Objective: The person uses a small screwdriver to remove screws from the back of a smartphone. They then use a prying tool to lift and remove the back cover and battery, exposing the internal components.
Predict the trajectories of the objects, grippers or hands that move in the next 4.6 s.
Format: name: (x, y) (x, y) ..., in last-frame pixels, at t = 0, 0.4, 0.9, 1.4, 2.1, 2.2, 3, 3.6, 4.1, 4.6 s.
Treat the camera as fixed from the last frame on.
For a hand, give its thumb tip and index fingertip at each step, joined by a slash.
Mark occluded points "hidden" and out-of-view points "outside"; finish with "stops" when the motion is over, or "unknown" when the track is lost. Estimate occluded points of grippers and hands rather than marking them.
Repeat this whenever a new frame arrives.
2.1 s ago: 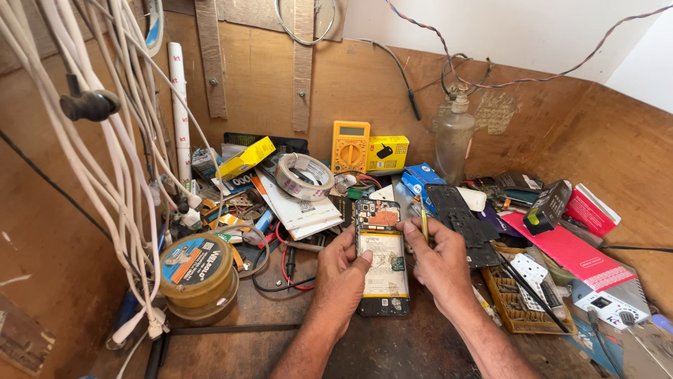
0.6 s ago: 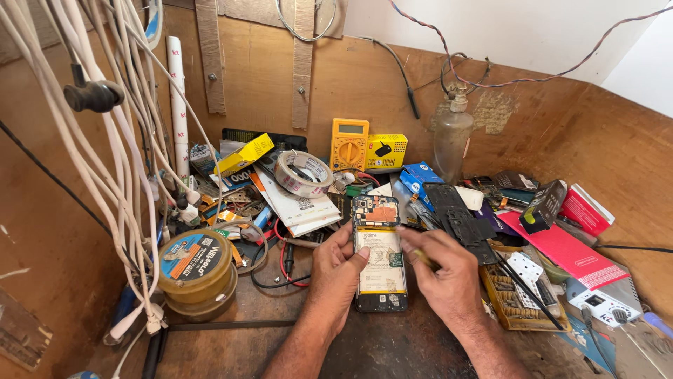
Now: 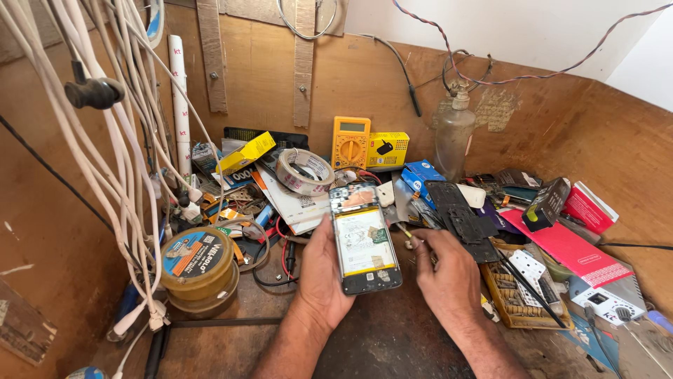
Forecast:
opened smartphone: (364, 239) (357, 239) (361, 245) (365, 249) (366, 251) (366, 252) (367, 251) (365, 251) (356, 253) (353, 255)
white and yellow phone battery: (365, 242) (360, 245) (363, 251) (366, 254) (367, 258) (367, 258) (368, 257) (366, 256) (371, 261) (389, 262)
left hand: (328, 210)/(368, 203) (325, 217)/(367, 211) (333, 222)/(373, 221) (337, 223)/(369, 225) (338, 224)/(374, 227) (338, 225)/(373, 227) (342, 225)/(370, 226) (339, 224)/(373, 227) (324, 218)/(367, 223) (322, 219)/(365, 220)
right hand: (416, 247)/(416, 240) (416, 256)/(422, 244) (386, 251)/(386, 247) (386, 252)/(383, 251) (388, 251)/(382, 246) (387, 248)/(382, 246) (387, 250)/(383, 249) (381, 258)/(389, 254) (394, 252)/(397, 258) (403, 249)/(399, 238)

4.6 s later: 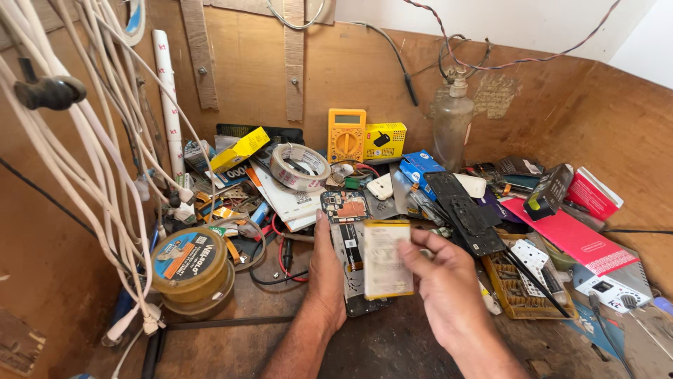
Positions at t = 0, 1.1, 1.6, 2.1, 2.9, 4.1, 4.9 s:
white and yellow phone battery: (388, 259) (451, 262) (463, 277) (431, 265) (409, 269) stops
left hand: (319, 217)/(362, 216) (352, 219)/(358, 214) (352, 238)/(328, 212) (348, 240)/(336, 208) (349, 240)/(336, 209) (348, 240)/(338, 208) (349, 240)/(339, 204)
right hand: (402, 246)/(398, 234) (431, 234)/(425, 248) (430, 244)/(443, 275) (429, 220)/(410, 245) (413, 230)/(405, 239) (415, 233)/(401, 237) (405, 241)/(402, 237)

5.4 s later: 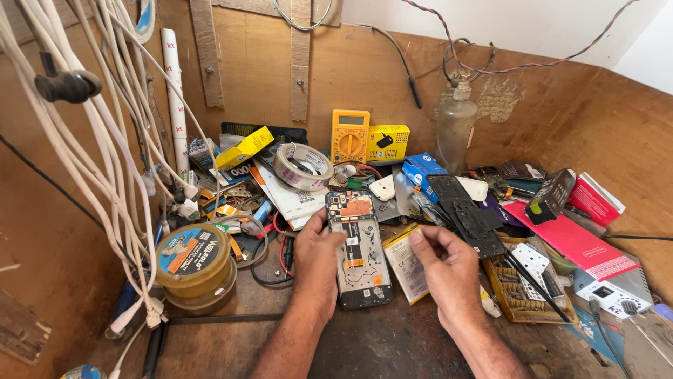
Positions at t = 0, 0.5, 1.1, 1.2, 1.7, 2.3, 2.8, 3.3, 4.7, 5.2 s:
opened smartphone: (359, 249) (357, 249) (360, 243) (365, 239) (366, 239) (363, 237) (325, 223) (330, 224) (321, 227) (347, 239)
white and yellow phone battery: (407, 264) (415, 248) (416, 249) (417, 249) (414, 253) (409, 252) (396, 257) (400, 267) stops
left hand: (341, 234)/(337, 208) (340, 232)/(343, 207) (347, 231)/(341, 204) (352, 230)/(348, 203) (354, 237)/(357, 208) (347, 235)/(348, 211) (280, 200)/(327, 180) (290, 200)/(334, 191) (270, 190)/(335, 187) (307, 209)/(362, 214)
right hand: (415, 237)/(412, 231) (430, 233)/(430, 220) (432, 235)/(428, 224) (431, 235)/(427, 224) (428, 237)/(426, 226) (423, 236)/(420, 226) (403, 248)/(408, 227) (403, 252)/(405, 235) (420, 247)/(419, 239) (389, 251)/(385, 233)

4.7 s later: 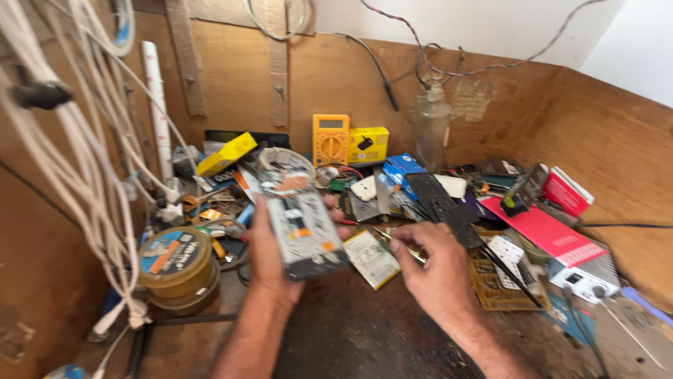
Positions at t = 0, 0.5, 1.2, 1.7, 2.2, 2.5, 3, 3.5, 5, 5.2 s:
opened smartphone: (304, 227) (331, 238) (349, 221) (329, 207) (358, 210) (366, 213) (364, 220) (355, 213) (340, 204) (339, 204)
left hand: (253, 194)/(317, 189) (291, 211)/(345, 214) (328, 205)/(353, 204) (293, 188)/(335, 182) (327, 178)/(376, 198) (328, 188)/(381, 207) (327, 196)/(377, 207) (316, 189)/(368, 191) (304, 185)/(346, 177) (304, 184)/(347, 177)
right hand: (399, 243)/(398, 235) (368, 247)/(366, 231) (357, 267)/(374, 230) (412, 240)/(399, 232) (401, 238)/(400, 236) (394, 241)/(403, 228) (392, 243)/(401, 230) (387, 246)/(395, 234) (388, 236)/(392, 234) (409, 237)/(396, 225)

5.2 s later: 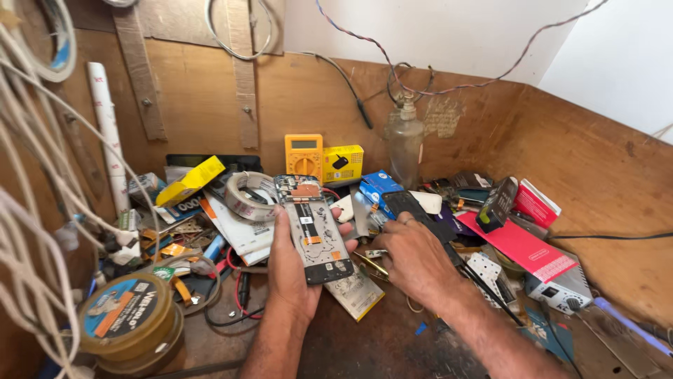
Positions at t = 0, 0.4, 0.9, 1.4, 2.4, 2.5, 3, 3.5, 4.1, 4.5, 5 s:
opened smartphone: (314, 230) (318, 230) (327, 239) (327, 240) (330, 240) (329, 240) (331, 227) (336, 217) (346, 223) stops
green and white toothbrush: hidden hidden hidden (412, 224) (453, 234) (447, 226) (400, 246) (383, 245) (379, 246) (389, 241) (376, 252)
left hand: (275, 210)/(322, 199) (279, 213)/(327, 201) (291, 218)/(338, 210) (290, 216)/(336, 210) (291, 212)/(335, 208) (289, 211)/(334, 208) (290, 197)/(329, 196) (303, 203)/(342, 200) (309, 207)/(346, 202) (307, 212)/(345, 205) (305, 215)/(340, 205)
right hand: (390, 259)/(376, 246) (387, 256)/(376, 248) (382, 229)/(384, 218) (425, 189)/(432, 193) (460, 254)/(436, 240) (451, 237)/(429, 236) (406, 256)/(403, 251) (384, 259)/(383, 261) (385, 252)/(385, 252) (386, 256)/(386, 259) (378, 263)/(381, 265)

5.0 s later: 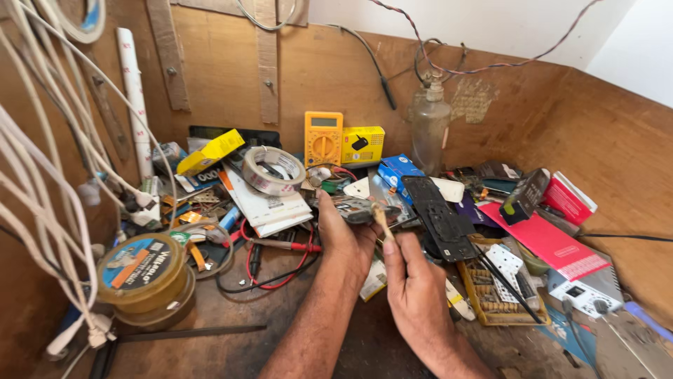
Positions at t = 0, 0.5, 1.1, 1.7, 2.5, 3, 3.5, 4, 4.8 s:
opened smartphone: (361, 208) (358, 210) (359, 209) (362, 210) (360, 204) (345, 200) stops
green and white toothbrush: (388, 234) (391, 230) (381, 236) (421, 220) (380, 247) (400, 240) (377, 250) (387, 248) (371, 253)
left hand: (318, 194)/(355, 187) (319, 195)/(356, 190) (315, 194)/(349, 189) (321, 198)/(357, 190) (314, 193)/(351, 190) (300, 186)/(349, 171) (300, 191)/(350, 171) (298, 192)/(344, 174) (299, 194)/(345, 176)
right hand: (390, 246)/(392, 249) (390, 244)/(394, 247) (389, 247)/(392, 250) (412, 232)/(411, 242) (390, 253)/(393, 259) (401, 250)/(402, 253) (385, 260)/(392, 268) stops

